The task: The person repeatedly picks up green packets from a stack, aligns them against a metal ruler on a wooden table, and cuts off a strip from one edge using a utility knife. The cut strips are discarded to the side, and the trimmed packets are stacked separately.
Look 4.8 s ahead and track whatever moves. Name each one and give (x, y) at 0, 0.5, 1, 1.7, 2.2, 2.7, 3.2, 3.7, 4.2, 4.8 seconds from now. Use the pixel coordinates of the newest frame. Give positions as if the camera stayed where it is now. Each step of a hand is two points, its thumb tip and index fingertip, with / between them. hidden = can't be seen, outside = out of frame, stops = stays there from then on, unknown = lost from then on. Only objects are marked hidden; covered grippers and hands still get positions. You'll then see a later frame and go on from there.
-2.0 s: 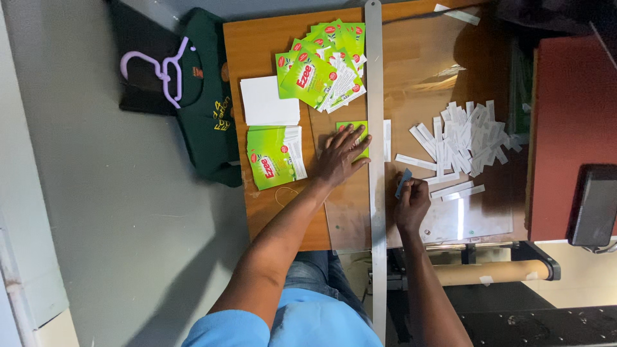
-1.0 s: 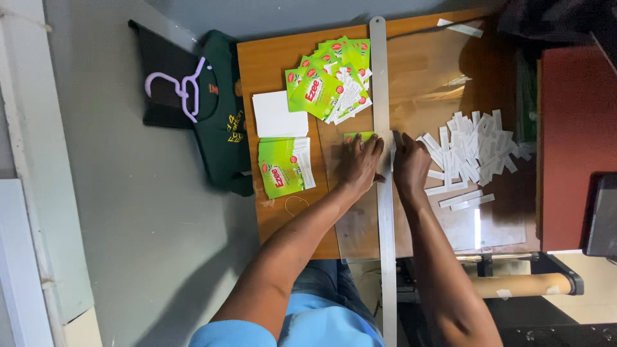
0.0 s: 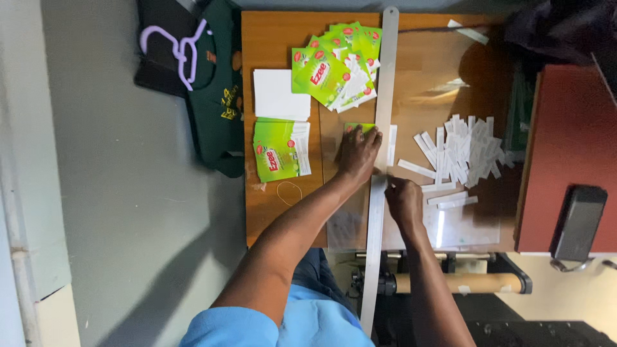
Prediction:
utility knife blade: (384, 177) (386, 131) (385, 185) (385, 154) (393, 152) (399, 144) (387, 138) (391, 182) (415, 169) (398, 208)
green Ezee packet: (366, 144) (366, 145) (366, 145) (367, 146) (367, 145) (368, 147) (368, 146) (368, 146) (361, 149) (348, 93)
white cut strip: hidden hidden hidden hidden hidden hidden hidden (393, 148) (421, 154) (417, 159)
left hand: (376, 174)/(378, 137) (391, 175)/(384, 136) (380, 176)/(380, 136) (391, 174)/(383, 136) (375, 156)/(382, 139) (391, 170)/(384, 137) (390, 178)/(385, 138) (377, 176)/(381, 138) (372, 172)/(369, 139) (357, 108)/(361, 83)
right hand: (388, 186)/(385, 179) (395, 129)/(390, 122) (387, 198)/(386, 186) (388, 160)/(390, 149) (398, 154)/(401, 149) (400, 140)/(403, 133) (395, 139)/(388, 133) (392, 183)/(391, 177) (421, 165)/(427, 161) (404, 208)/(408, 206)

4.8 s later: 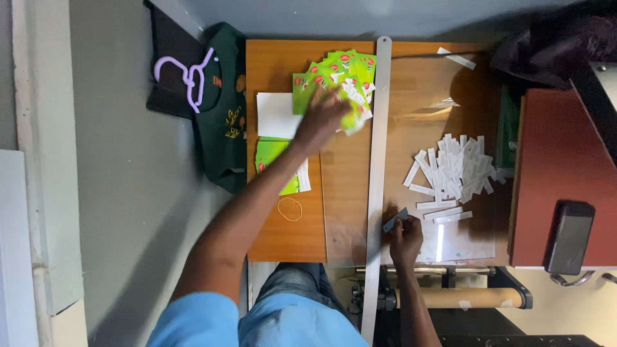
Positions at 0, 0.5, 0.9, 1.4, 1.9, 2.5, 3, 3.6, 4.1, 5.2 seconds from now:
utility knife blade: (395, 220) (406, 219) (404, 218) (406, 216) (406, 215) (406, 214) stops
green Ezee packet: (344, 112) (321, 97) stops
green Ezee packet: (280, 172) (283, 172) (282, 175) (356, 165) (364, 160) stops
left hand: (353, 126)/(356, 102) (294, 178)/(293, 159) (273, 181)/(282, 175) (352, 179)/(349, 179) (367, 175)/(373, 152) (365, 173)/(374, 151) (367, 173)/(377, 154) (367, 173)/(377, 153) (366, 173)/(376, 153) (374, 185)/(375, 155)
right hand: (401, 220)/(404, 218) (411, 217)/(415, 217) (410, 216)/(412, 215) (411, 215)/(412, 211) (409, 212)/(411, 210) stops

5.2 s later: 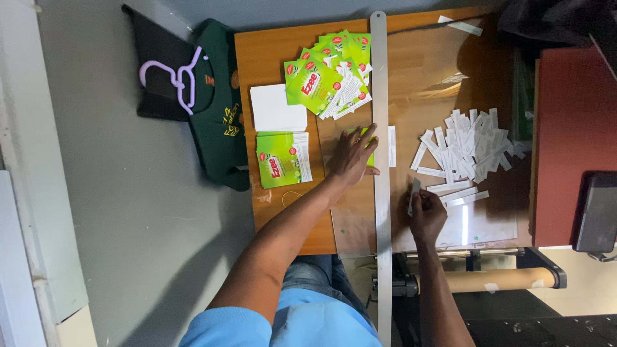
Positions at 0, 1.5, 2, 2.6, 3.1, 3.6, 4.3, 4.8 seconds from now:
utility knife blade: (414, 196) (387, 178) (399, 173) (408, 185) stops
green Ezee packet: (365, 147) (366, 147) (367, 147) (347, 135) (315, 83) stops
green Ezee packet: (284, 164) (284, 164) (284, 164) (284, 164) (284, 164) (276, 171) (361, 143) (367, 145)
left hand: (378, 173)/(376, 141) (375, 146)/(380, 133) (377, 176)/(379, 135) (349, 154)/(355, 137) (317, 126)/(315, 108) (277, 183)/(282, 174) (360, 156)/(366, 145) (375, 158)/(379, 134)
right hand: (418, 193)/(421, 192) (392, 183)/(388, 174) (398, 173)/(405, 165) (410, 182)/(412, 179) stops

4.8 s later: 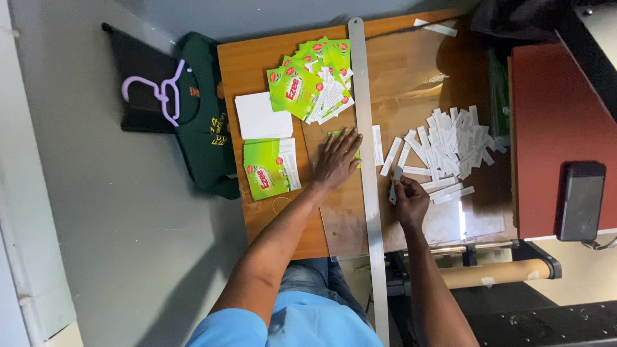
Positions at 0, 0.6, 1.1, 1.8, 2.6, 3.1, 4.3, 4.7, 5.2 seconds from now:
utility knife blade: (395, 184) (395, 183) (395, 184) (395, 184) (396, 184) (395, 177) (372, 168) (376, 184) (395, 190)
green Ezee packet: (352, 148) (350, 147) (351, 147) (352, 147) (352, 147) (351, 149) (352, 148) (350, 145) (329, 165)
left hand: (361, 160)/(362, 137) (358, 158)/(361, 136) (359, 158)/(362, 136) (361, 160)/(362, 135) (362, 159)/(363, 136) (368, 175)/(363, 140) (362, 151)/(362, 138) (367, 170)/(361, 134) (351, 185)/(345, 157)
right hand: (396, 182)/(398, 178) (396, 181)/(398, 177) (396, 181)/(398, 177) (396, 181)/(398, 178) (396, 181)/(398, 177) (392, 178)/(399, 170) (377, 171)/(373, 168) (378, 195)/(377, 182) (395, 193)/(403, 179)

